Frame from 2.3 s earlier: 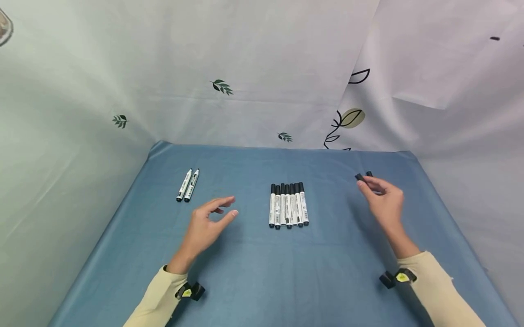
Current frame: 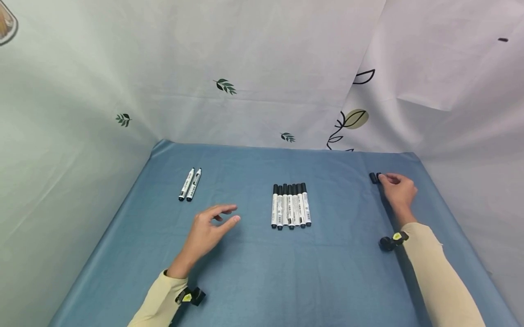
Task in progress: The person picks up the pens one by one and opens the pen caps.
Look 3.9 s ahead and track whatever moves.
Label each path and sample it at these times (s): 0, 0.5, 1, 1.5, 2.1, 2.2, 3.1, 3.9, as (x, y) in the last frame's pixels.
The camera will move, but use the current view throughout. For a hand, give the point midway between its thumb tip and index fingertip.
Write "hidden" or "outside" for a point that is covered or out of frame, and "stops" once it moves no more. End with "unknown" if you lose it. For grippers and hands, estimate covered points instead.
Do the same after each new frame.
left hand: (234, 215) (238, 204) (247, 206) (265, 205) (273, 205) (273, 206) (271, 207) (261, 208)
right hand: (386, 175) (366, 175) (334, 199) (319, 215) (316, 221) stops

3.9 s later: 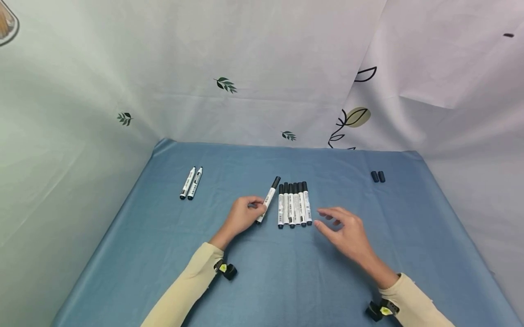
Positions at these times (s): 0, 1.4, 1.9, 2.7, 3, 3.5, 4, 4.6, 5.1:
white marker pen: (268, 201) (282, 231) (279, 230) (280, 237) (280, 238) (280, 237) (281, 238) (274, 236) (268, 227)
black marker cap: (276, 182) (305, 227) (303, 228) (301, 235) (301, 236) (301, 235) (302, 237) (309, 233) (315, 225)
left hand: (262, 207) (273, 237) (273, 234) (277, 241) (277, 243) (276, 243) (278, 244) (272, 241) (264, 232)
right hand: (314, 219) (299, 230) (296, 230) (296, 239) (296, 239) (296, 238) (298, 240) (304, 238) (311, 230)

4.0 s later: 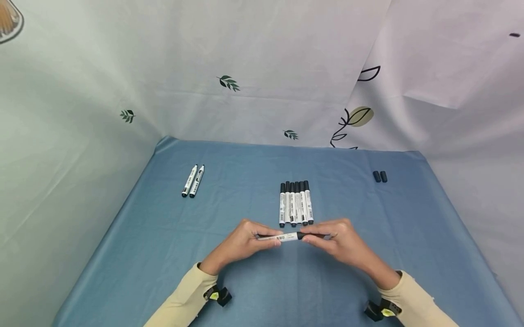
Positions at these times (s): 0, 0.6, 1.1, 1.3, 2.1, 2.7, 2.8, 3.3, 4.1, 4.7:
white marker pen: (282, 237) (276, 234) (270, 225) (263, 220) (207, 181) (182, 169) (181, 171) (183, 177) (186, 179) (189, 180)
black marker cap: (304, 236) (311, 232) (316, 224) (319, 223) (326, 223) stops
left hand: (279, 243) (274, 239) (265, 231) (259, 224) (200, 184) (173, 171) (172, 171) (173, 175) (178, 177) (180, 179)
right hand: (299, 239) (305, 237) (313, 229) (316, 226) (323, 226) stops

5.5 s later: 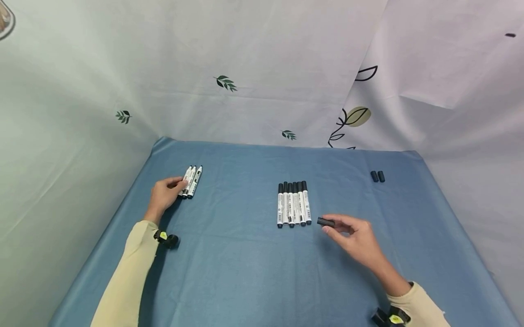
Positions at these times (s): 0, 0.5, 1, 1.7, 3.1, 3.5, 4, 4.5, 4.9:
black marker cap: (325, 222) (338, 207) (363, 179) (391, 166) (385, 174) stops
left hand: (176, 180) (175, 177) (203, 194) (226, 214) (226, 219) (226, 219) (228, 211) (231, 211) (239, 207)
right hand: (321, 226) (336, 210) (365, 182) (393, 168) (390, 175) (391, 176) (389, 173) (359, 190) (340, 208)

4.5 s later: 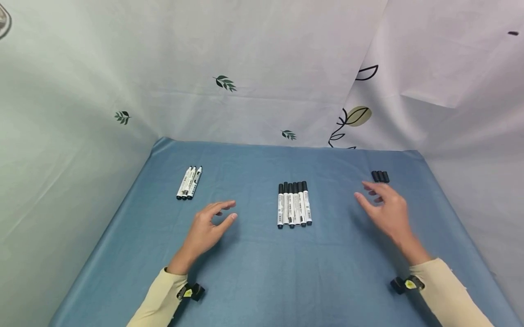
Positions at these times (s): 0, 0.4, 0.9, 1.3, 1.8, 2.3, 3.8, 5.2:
white marker pen: (280, 207) (280, 207) (280, 207) (280, 207) (280, 207) (279, 207) (274, 203) (277, 229)
black marker cap: (281, 188) (281, 188) (281, 188) (281, 188) (281, 188) (280, 188) (286, 185) (299, 224)
left hand: (231, 212) (239, 208) (267, 204) (276, 204) (278, 206) (277, 208) (266, 208) (267, 235)
right hand: (360, 190) (341, 208) (328, 223) (323, 228) (320, 230) (321, 229) (323, 227) (303, 223)

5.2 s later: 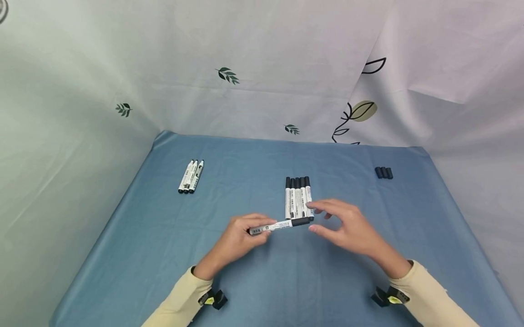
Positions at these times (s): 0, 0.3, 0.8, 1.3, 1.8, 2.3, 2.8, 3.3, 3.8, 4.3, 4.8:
white marker pen: (279, 225) (278, 228) (278, 229) (279, 232) (280, 232) (280, 234) (280, 235) (283, 236) (282, 238) (278, 237) (270, 229)
black marker cap: (302, 221) (302, 223) (301, 226) (300, 230) (300, 229) (301, 231) (301, 233) (304, 234) (304, 236) (310, 231) (322, 221)
left hand: (269, 231) (271, 232) (271, 233) (274, 237) (276, 238) (275, 238) (275, 240) (278, 242) (277, 244) (274, 244) (266, 235)
right hand: (306, 219) (298, 224) (296, 232) (297, 233) (297, 233) (297, 234) (298, 236) (301, 239) (300, 240) (306, 236) (317, 227)

